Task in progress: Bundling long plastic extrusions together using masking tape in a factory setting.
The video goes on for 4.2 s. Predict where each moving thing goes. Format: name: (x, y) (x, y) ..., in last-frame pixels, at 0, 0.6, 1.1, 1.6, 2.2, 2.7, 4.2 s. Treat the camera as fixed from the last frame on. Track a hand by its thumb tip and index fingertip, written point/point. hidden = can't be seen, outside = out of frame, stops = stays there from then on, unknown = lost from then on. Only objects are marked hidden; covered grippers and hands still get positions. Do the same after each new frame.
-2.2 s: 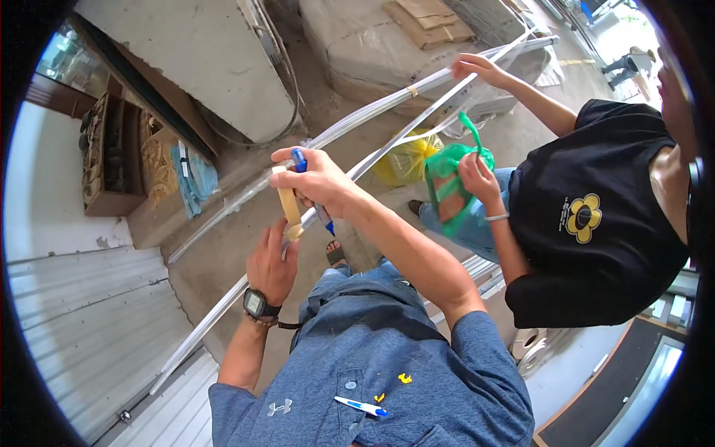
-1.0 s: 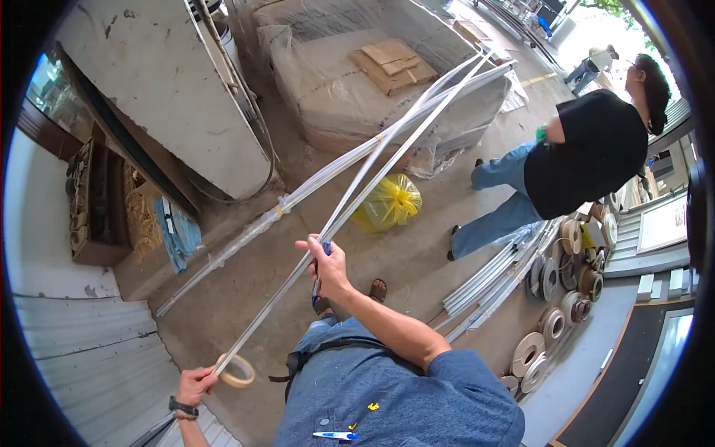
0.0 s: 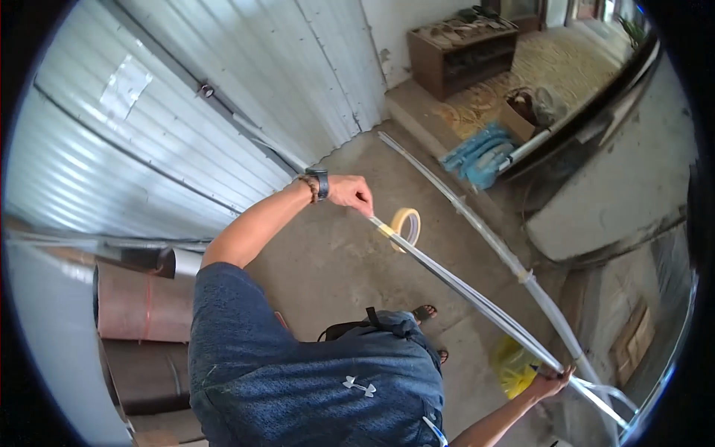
bundle of long white plastic strips: (458, 285) (469, 300) (464, 313) (474, 343) (487, 321) (494, 324) (469, 350)
roll of masking tape: (406, 229) (403, 244) (430, 262) (444, 291) (471, 302) (478, 284) (456, 309)
blue capped pen: (544, 372) hidden hidden hidden (550, 381) (492, 271) (494, 330)
left hand: (367, 214)/(363, 213) (369, 223)/(367, 225) (392, 252)/(380, 248) (399, 284)/(390, 277) (434, 306)/(437, 295) (453, 312)/(462, 300) (437, 340)/(447, 336)
right hand: (569, 369)/(575, 362) (581, 372)/(587, 360) (592, 382)/(592, 379) (605, 394)/(610, 394) (577, 381)/(572, 376) (471, 290)/(480, 279) (437, 316)/(445, 328)

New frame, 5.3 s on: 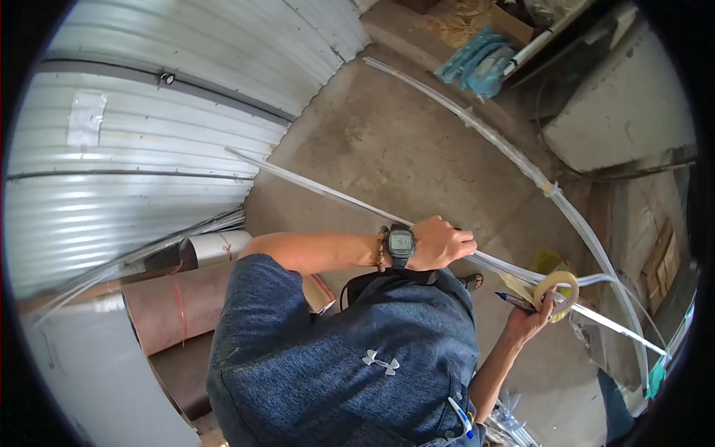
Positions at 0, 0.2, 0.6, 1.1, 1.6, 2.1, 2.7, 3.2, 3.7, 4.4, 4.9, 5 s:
bundle of long white plastic strips: (492, 264) (491, 254) (507, 254) (539, 250) (569, 256) (513, 255) (458, 221) (448, 219) (467, 238) (495, 193) (487, 211) (485, 206)
roll of masking tape: (555, 296) (561, 295) (552, 288) (534, 273) (556, 244) (516, 258) (468, 224) (488, 212) (455, 215) (445, 236) (494, 165) (490, 195)
blue capped pen: (517, 302) (523, 303) (534, 322) (536, 304) (540, 271) (517, 297) (458, 256) (488, 262) (468, 262) (444, 261) (525, 188) (539, 227)
left hand: (460, 253)/(462, 249) (462, 246)/(461, 242) (458, 249)/(473, 229) (469, 217)/(486, 211) (424, 169)/(448, 169) (403, 198)/(428, 203) (403, 201)/(421, 189) (425, 214)/(419, 203) (417, 225)/(442, 214) (454, 173)/(463, 172) (439, 192)/(463, 183) (439, 193)/(462, 180)
right hand: (552, 296)/(554, 281) (559, 298)/(560, 282) (548, 296)/(545, 301) (533, 289)/(536, 271) (550, 253)/(556, 254) (523, 269)/(534, 252) (482, 226)/(484, 221) (487, 214)/(489, 216) (499, 143)/(514, 165) (429, 247)/(457, 231) (520, 137)/(531, 136) (557, 174)/(563, 164)

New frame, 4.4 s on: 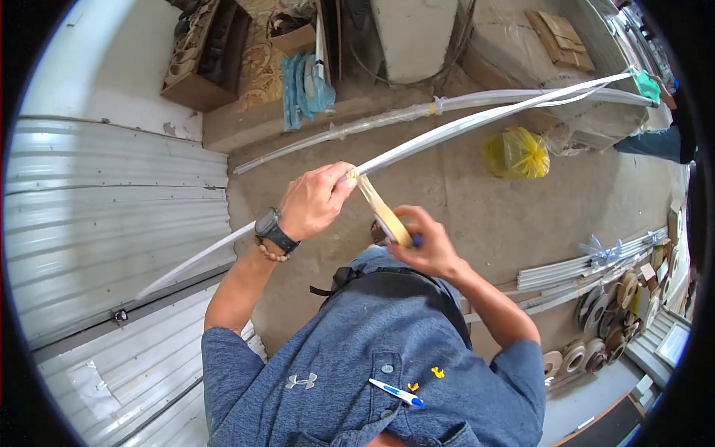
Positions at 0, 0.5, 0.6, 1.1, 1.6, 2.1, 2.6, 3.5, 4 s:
bundle of long white plastic strips: (385, 160) (393, 177) (390, 176) (399, 162) (393, 160) (382, 171) (394, 169) (383, 164) (378, 171)
roll of masking tape: (392, 226) (363, 145) (384, 166) (376, 170) (387, 203) (355, 149) (358, 147) (356, 148) (359, 203)
blue capped pen: (412, 240) (399, 131) (430, 141) (384, 210) (415, 215) (385, 154) (399, 135) (416, 159) (439, 150)
left hand: (346, 184)/(352, 176) (352, 207)/(358, 182) (352, 207)/(355, 181) (358, 188)/(364, 170) (354, 188)/(356, 175) (341, 199)/(341, 189) (344, 205)/(352, 184) (341, 191)/(346, 177) (333, 205)/(344, 179)
right hand: (392, 245)/(396, 212) (354, 108)/(363, 97) (393, 98)/(394, 86) (353, 221)/(365, 194) (392, 220)/(394, 211) (353, 105)/(359, 113) (356, 101)/(363, 112) (372, 111)/(359, 105) (398, 102)/(390, 110)

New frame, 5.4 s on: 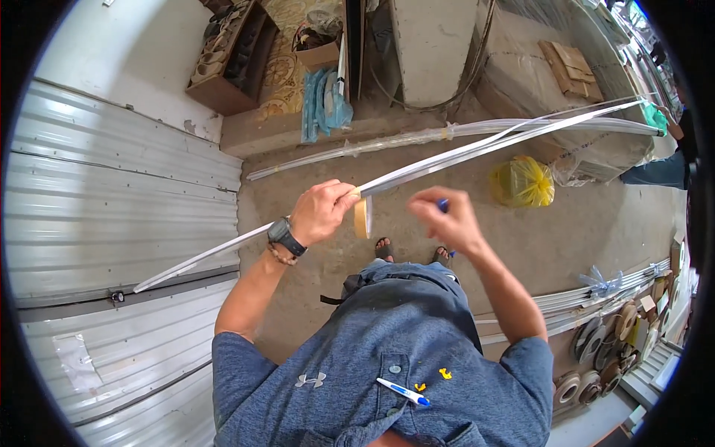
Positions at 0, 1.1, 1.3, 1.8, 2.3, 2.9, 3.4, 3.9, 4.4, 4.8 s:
bundle of long white plastic strips: (391, 179) (394, 184) (413, 180) (411, 178) (409, 205) (398, 180) (412, 198) (415, 221) (400, 221) (427, 205)
roll of masking tape: (363, 216) (379, 162) (391, 170) (379, 165) (381, 195) (433, 237) (380, 198) (359, 170) (351, 189) (378, 183)
blue capped pen: (445, 218) (412, 170) (450, 180) (430, 234) (399, 175) (466, 260) (395, 216) (394, 211) (393, 204) (392, 197)
left hand: (355, 198)/(354, 191) (353, 210)/(362, 191) (364, 203)/(374, 186) (376, 204)/(383, 189) (376, 226)/(381, 201) (370, 199)/(363, 193) (380, 223)/(372, 217) (358, 193)/(355, 194) (349, 200)/(359, 203) (370, 223)/(371, 207)
right hand: (413, 206)/(412, 201) (402, 119)/(398, 131) (459, 126)/(449, 129) (424, 199)/(413, 196) (366, 187)/(371, 183) (443, 258)/(446, 243) (387, 221)/(383, 200) (359, 199)/(351, 188) (444, 236)/(441, 223) (373, 207)/(388, 202)

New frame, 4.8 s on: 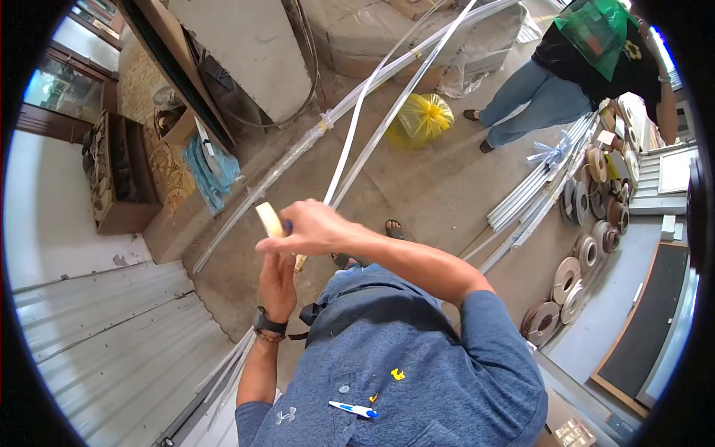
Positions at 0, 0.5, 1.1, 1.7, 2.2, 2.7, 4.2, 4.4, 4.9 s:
bundle of long white plastic strips: (327, 210) (305, 196) (293, 192) (283, 189) (283, 191) (324, 215) (344, 198) (338, 195) (350, 199)
roll of masking tape: (270, 222) (342, 183) (376, 247) (379, 246) (397, 249) (372, 274) (358, 277) (346, 279) (367, 256)
blue capped pen: (288, 227) (378, 217) (399, 252) (401, 253) (418, 257) hidden (389, 270) (389, 273) hidden
left hand: (288, 260)/(282, 245) (278, 254)/(254, 221) (279, 234)/(260, 225) (272, 225)/(267, 229) (267, 218)/(268, 229) (322, 263)/(325, 253) (336, 250)/(335, 235) (331, 241)/(329, 235) (318, 234)/(325, 235)
right hand: (276, 249)/(290, 232) (347, 206)/(351, 204) (383, 260)/(389, 253) (388, 260)/(388, 252) (404, 263)/(406, 252) (388, 302)/(389, 285) (341, 292)/(343, 293) (366, 266)/(364, 264) (359, 206)/(359, 186)

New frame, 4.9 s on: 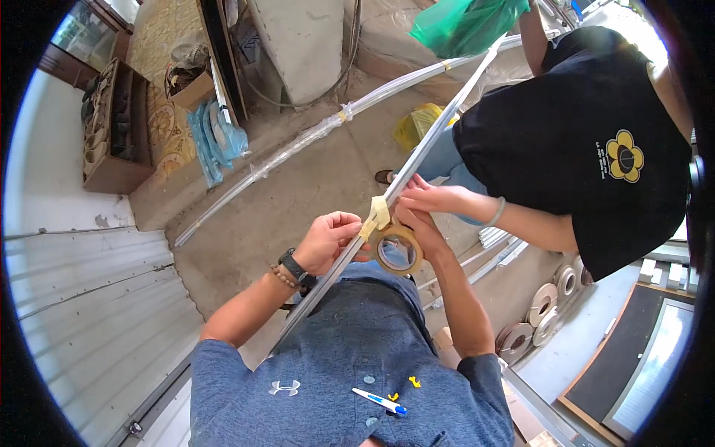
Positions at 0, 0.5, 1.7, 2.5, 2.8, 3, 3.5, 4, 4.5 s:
bundle of long white plastic strips: (393, 192) (378, 184) (312, 174) (309, 201) (332, 165) (330, 151) (329, 166) (318, 181) (330, 181)
roll of masking tape: (398, 251) (374, 222) (341, 189) (332, 227) (356, 187) (349, 177) (343, 195) (369, 200) (355, 218)
torn strip of masking tape: (377, 216) (353, 212) (240, 228) (213, 199) (229, 269) hidden hidden hidden hidden
left hand: (356, 222)/(361, 224) (344, 208)/(342, 208) (261, 227)/(256, 214) (167, 209)/(172, 209) (223, 290)/(205, 290) (309, 339)/(304, 338) (280, 250)/(272, 236) (313, 205)/(304, 205) (340, 213)/(334, 199)
right hand: (401, 201)/(399, 181) (371, 182)/(372, 175) (334, 140)/(329, 151) (320, 177)/(320, 190) (353, 134)/(349, 146) (341, 125)/(338, 137) (330, 154)/(332, 166) (381, 162)/(371, 163) (381, 168)/(358, 185)

